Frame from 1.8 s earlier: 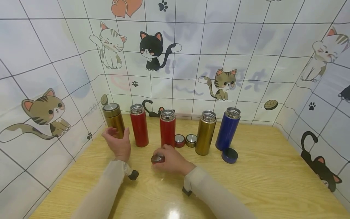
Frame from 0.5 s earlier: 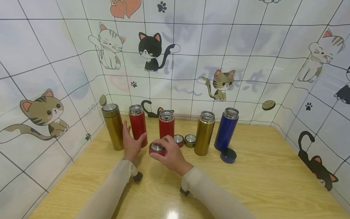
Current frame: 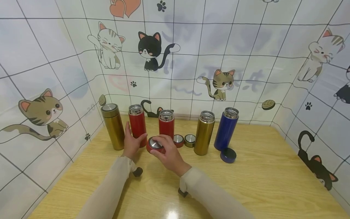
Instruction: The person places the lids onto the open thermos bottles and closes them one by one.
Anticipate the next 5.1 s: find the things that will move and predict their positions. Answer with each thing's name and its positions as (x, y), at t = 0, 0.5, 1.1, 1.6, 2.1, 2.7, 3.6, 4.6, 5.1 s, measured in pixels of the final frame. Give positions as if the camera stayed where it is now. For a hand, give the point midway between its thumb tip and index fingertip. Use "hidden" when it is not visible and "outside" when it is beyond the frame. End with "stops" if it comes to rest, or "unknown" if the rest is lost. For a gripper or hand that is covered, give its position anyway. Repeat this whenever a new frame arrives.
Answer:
red thermos lid with silver top: (155, 145) (154, 142) (154, 139) (155, 137) (155, 134) (155, 131) (153, 125) (149, 121) (147, 120)
red thermos bottle: (138, 127) (138, 127) (138, 129) (139, 130) (140, 133) (142, 135) (144, 140) (145, 141) (148, 144)
left hand: (139, 127) (142, 129) (142, 131) (143, 133) (144, 135) (146, 138) (149, 142) (150, 144) (153, 145)
right hand: (154, 146) (153, 143) (154, 140) (154, 138) (155, 135) (155, 131) (153, 125) (148, 121) (146, 120)

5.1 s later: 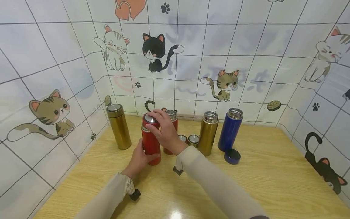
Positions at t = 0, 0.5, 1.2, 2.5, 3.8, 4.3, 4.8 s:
left hand: (156, 145) (158, 148) (155, 132) stops
right hand: (150, 120) (148, 123) (149, 125) (147, 125) (153, 127) stops

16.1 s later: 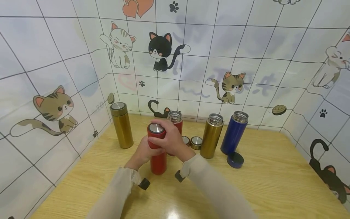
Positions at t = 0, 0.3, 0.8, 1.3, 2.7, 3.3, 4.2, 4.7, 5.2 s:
red thermos lid with silver top: (156, 130) (156, 130) (156, 127) (154, 123) (150, 115) (148, 111) (146, 108) (146, 106) (145, 105)
red thermos bottle: (158, 153) (157, 153) (157, 150) (156, 145) (151, 135) (150, 131) (148, 128) (148, 126) (148, 124)
left hand: (165, 141) (165, 141) (164, 137) (162, 132) (157, 124) (154, 121) (152, 118) (151, 117) (151, 116)
right hand: (152, 129) (152, 128) (154, 126) (160, 125) (172, 143) (180, 143) (184, 139) (181, 145) (181, 147)

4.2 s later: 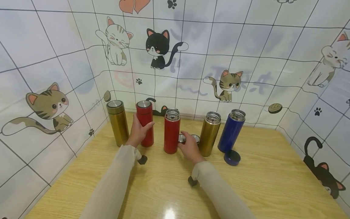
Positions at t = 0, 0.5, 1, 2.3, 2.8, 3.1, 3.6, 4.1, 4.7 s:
red thermos lid with silver top: (182, 139) (181, 140) (181, 141) (181, 147) (181, 148) (181, 152) (180, 151) (182, 145) (184, 140)
left hand: (150, 117) (149, 115) (148, 114) (143, 113) (138, 117) (140, 118) (155, 122) (165, 122) (171, 123)
right hand: (181, 137) (179, 143) (179, 145) (181, 148) (182, 145) (181, 145) (180, 152) (181, 144) (183, 137)

